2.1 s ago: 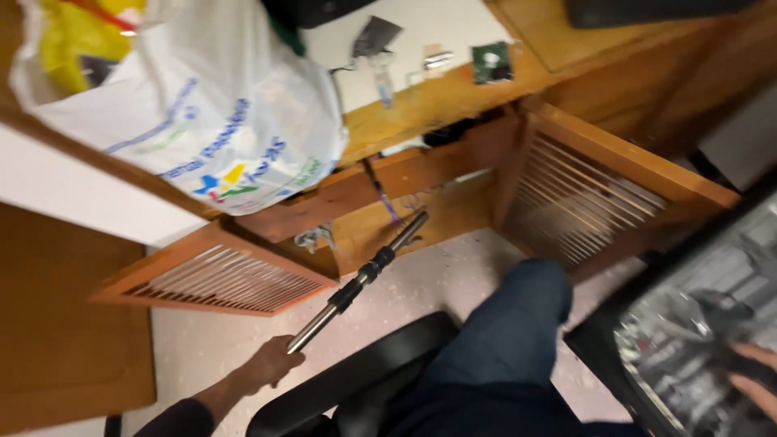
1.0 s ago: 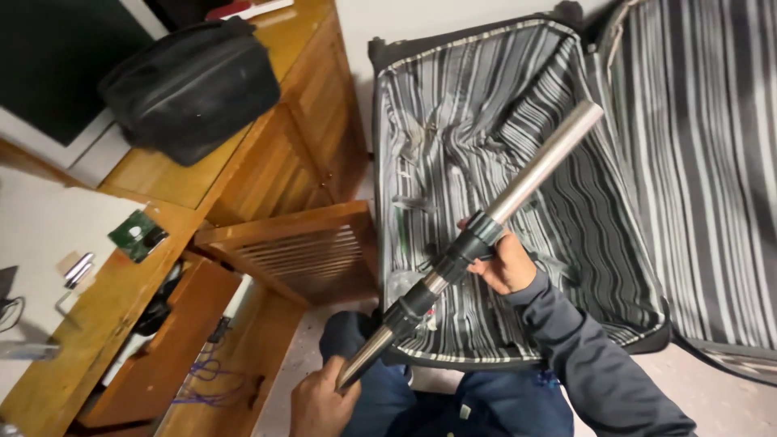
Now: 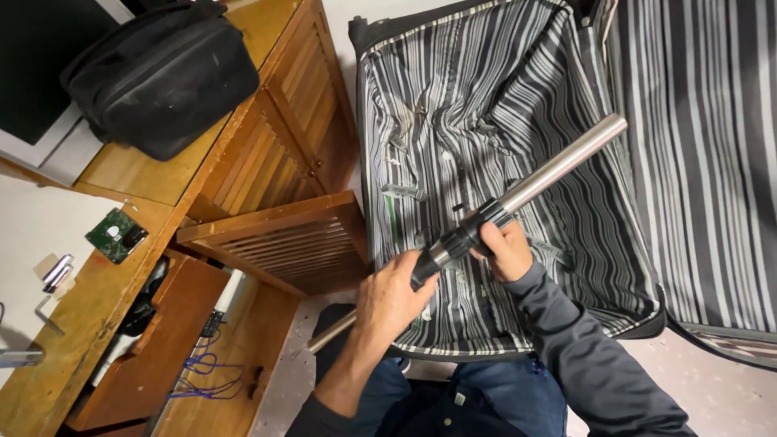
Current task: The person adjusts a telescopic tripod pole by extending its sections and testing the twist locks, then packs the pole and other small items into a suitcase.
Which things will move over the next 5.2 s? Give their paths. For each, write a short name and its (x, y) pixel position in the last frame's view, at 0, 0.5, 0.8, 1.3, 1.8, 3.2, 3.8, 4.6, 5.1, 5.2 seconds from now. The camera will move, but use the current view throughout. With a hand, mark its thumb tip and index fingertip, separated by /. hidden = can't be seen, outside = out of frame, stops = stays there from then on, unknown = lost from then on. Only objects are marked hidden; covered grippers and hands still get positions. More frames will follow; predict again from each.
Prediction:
upper metal pole section with black twist locks: (540, 181) (477, 151) (490, 180) (506, 197) (529, 179) (542, 207) (549, 210) (544, 201) (523, 208) (521, 215)
lower metal pole section with black collar: (376, 303) (364, 305) (361, 307) (361, 302) (382, 300) (379, 315) (390, 334) (385, 337) (370, 335) (361, 332)
small black ring: (483, 249) (470, 267) (466, 280) hidden hidden (463, 282) stops
left hand: (436, 281)/(422, 258) (414, 262)/(394, 256) (418, 270)/(399, 262) (424, 273)/(411, 251) (435, 295)/(421, 279) (430, 301)/(412, 285) (444, 335)/(436, 318) (453, 312)/(435, 310) (438, 304)/(414, 286) (431, 301)/(404, 290)
right hand: (483, 219)/(474, 229) (467, 283)/(460, 256) (474, 298)/(460, 273) (476, 200)/(461, 212) (488, 197)/(479, 196) (602, 165)/(556, 168) (635, 174)/(559, 148) (592, 157)/(543, 146) (572, 159)/(538, 169) (588, 167)/(545, 175)

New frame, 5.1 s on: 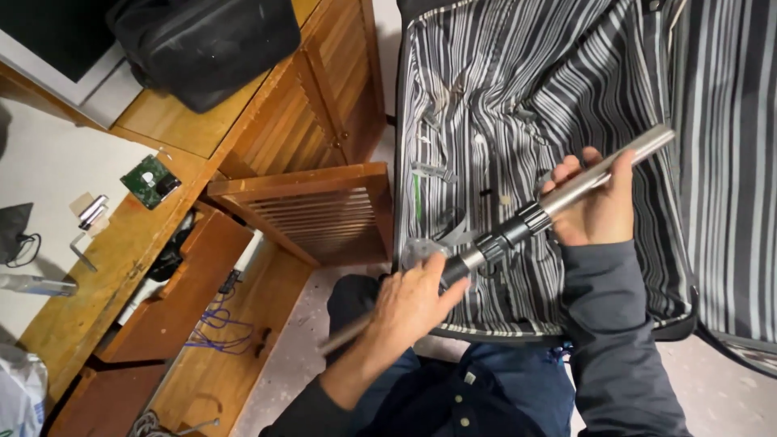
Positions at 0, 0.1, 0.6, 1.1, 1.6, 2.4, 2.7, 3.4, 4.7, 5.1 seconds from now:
upper metal pole section with black twist locks: (568, 195) (565, 202) (575, 210) (541, 203) (548, 195) (546, 182) (543, 186) (551, 182) (563, 199) (476, 251)
lower metal pole section with black collar: (393, 306) (385, 302) (394, 314) (377, 301) (390, 299) (400, 297) (399, 298) (401, 298) (398, 298) (394, 304)
left hand: (465, 283)/(441, 264) (459, 279)/(432, 266) (466, 294)/(443, 279) (449, 279)/(424, 269) (461, 277)/(436, 267) (463, 267)/(439, 260) (463, 270)/(438, 262) (466, 269)/(442, 262) (453, 268)/(432, 258) (453, 271)/(431, 260)
right hand: (629, 149)/(589, 157) (645, 159)/(594, 165) (646, 161)/(596, 153) (595, 163)/(595, 181) (570, 166)/(575, 162) (564, 165)/(568, 156) (545, 172)/(552, 174) (567, 171)/(569, 151) (551, 183)/(559, 181) (475, 282)/(482, 248)

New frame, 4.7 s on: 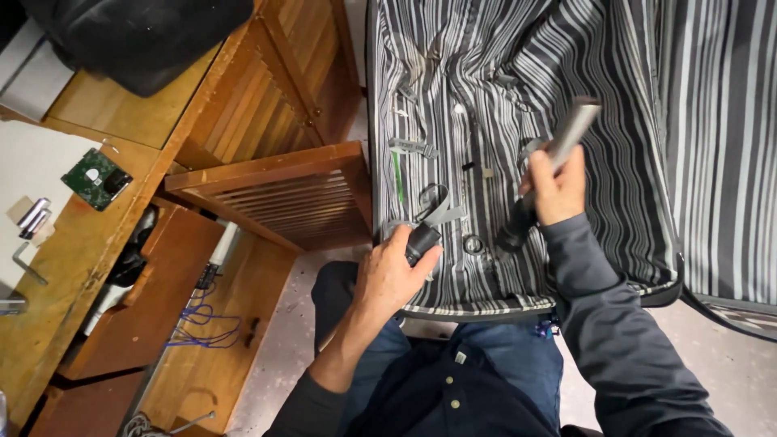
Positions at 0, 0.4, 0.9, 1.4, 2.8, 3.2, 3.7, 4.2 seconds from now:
upper metal pole section with black twist locks: (549, 170) (462, 227) (478, 206) (482, 222) (556, 183) (557, 182) (571, 187) (589, 184)
lower metal pole section with black collar: (382, 285) (379, 292) (377, 293) (386, 289) (389, 290) (391, 290) (401, 288) (411, 287)
left hand: (438, 251)/(416, 241) (438, 254)/(415, 243) (441, 255)/(421, 246) (449, 259)/(434, 223) (454, 264)/(441, 224) (459, 263)/(444, 225) (460, 263)/(444, 235) (480, 263)/(473, 240)
right hand: (536, 153)/(544, 151) (461, 258)/(467, 223) (464, 228)/(464, 213) (458, 240)/(445, 217) (616, 145)/(576, 143) (619, 145)/(571, 143) (651, 161)/(598, 148) (677, 153)/(615, 142)

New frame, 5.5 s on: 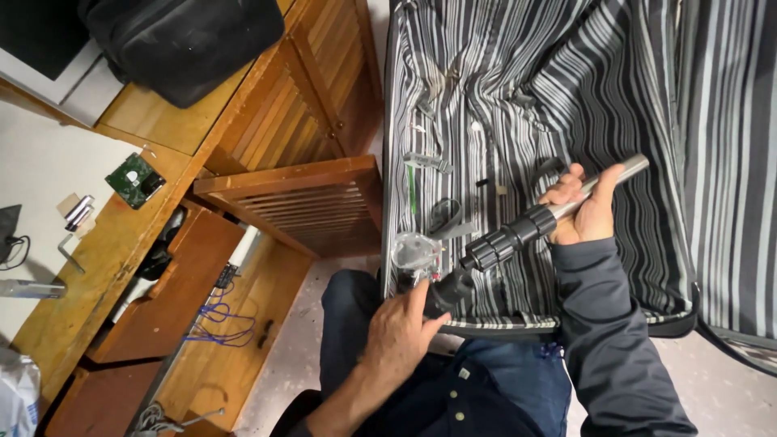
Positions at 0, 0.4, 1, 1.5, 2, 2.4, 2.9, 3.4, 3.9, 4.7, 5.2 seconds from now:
upper metal pole section with black twist locks: (556, 212) (567, 211) (560, 199) (561, 192) (558, 188) (550, 183) (546, 188) (544, 183) (550, 187) stops
lower metal pole section with black collar: (407, 330) (387, 288) (385, 284) (390, 279) (392, 284) (389, 283) (382, 286) stops
left hand: (448, 319)/(426, 281) (424, 286)/(423, 246) (424, 280)/(427, 244) (431, 274)/(426, 236) (446, 277)/(422, 245) (439, 274)/(419, 244) (435, 273)/(436, 233) stops
right hand: (621, 167)/(579, 170) (638, 171)/(588, 170) (619, 170)/(583, 162) (609, 172)/(584, 158) (600, 167)/(578, 152) (586, 162)/(562, 158) (574, 165)/(556, 162) (582, 165)/(548, 156) (576, 162)/(546, 156) (592, 166)/(554, 151) (568, 170)/(555, 172)

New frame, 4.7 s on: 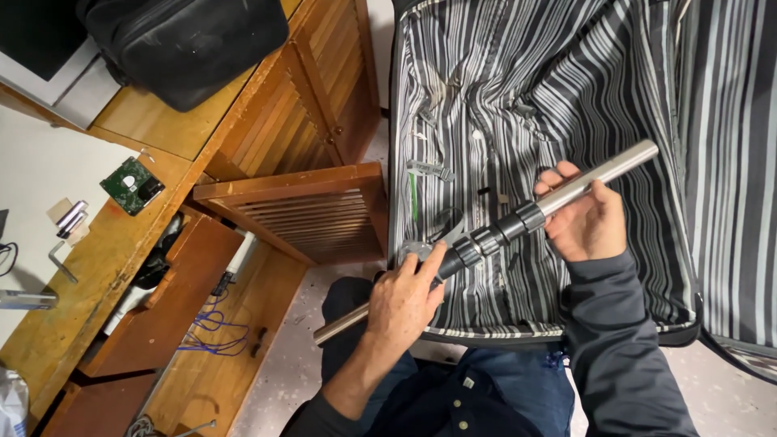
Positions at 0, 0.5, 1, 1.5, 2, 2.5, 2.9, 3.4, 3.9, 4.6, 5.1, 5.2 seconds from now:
upper metal pole section with black twist locks: (556, 199) (558, 203) (554, 194) (547, 196) (543, 197) (540, 199) (557, 193) (548, 189) (543, 195) (544, 193) stops
lower metal pole section with black collar: (387, 299) (388, 297) (387, 297) (387, 295) (383, 300) (375, 300) (390, 282) (375, 283) (372, 272) (370, 267) stops
left hand: (442, 283)/(445, 245) (442, 283)/(444, 244) (445, 291)/(450, 252) (455, 284)/(448, 247) (458, 271)/(443, 244) (452, 271)/(437, 244) (470, 258)/(455, 231) (451, 254)/(439, 228) (446, 249)/(438, 222) (454, 255)/(446, 210) stops
right hand: (599, 179)/(560, 163) (573, 183)/(559, 184) (580, 179)/(547, 169) (570, 179)/(551, 185) (563, 184)/(550, 191) (559, 185)/(548, 189) (576, 176)/(549, 176) (575, 182)/(553, 165) (559, 182)/(542, 177) (557, 185)/(555, 188) (575, 182)/(543, 171) (570, 183)/(544, 166)

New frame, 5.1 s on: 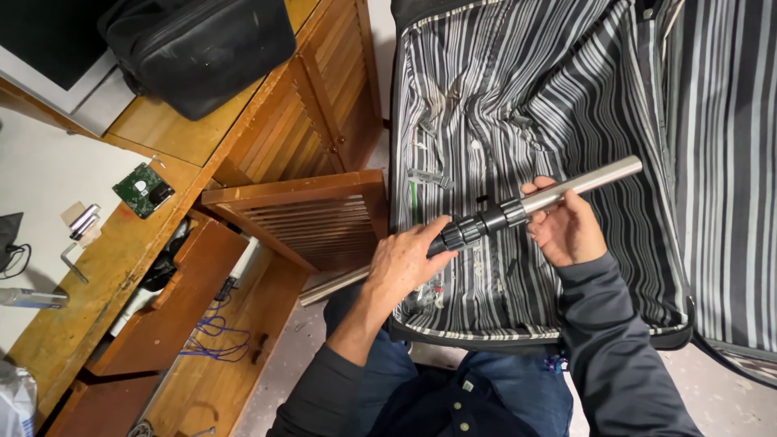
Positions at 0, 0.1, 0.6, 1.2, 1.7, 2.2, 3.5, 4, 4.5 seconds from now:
left hand: (450, 258)/(447, 219) (449, 257)/(446, 218) (452, 259)/(441, 230) (453, 260)/(440, 231) (451, 260)/(439, 230) (451, 259)/(438, 229) (451, 258)/(436, 231) (451, 260)/(435, 233) (456, 267)/(438, 218)
right hand: (570, 189)/(539, 179) (565, 190)/(540, 175) (557, 186)/(539, 189) (568, 187)/(545, 188) (555, 190)/(542, 180) (548, 193)/(546, 189) (560, 189)/(540, 176) (553, 193)/(548, 182) (551, 196)/(546, 189)

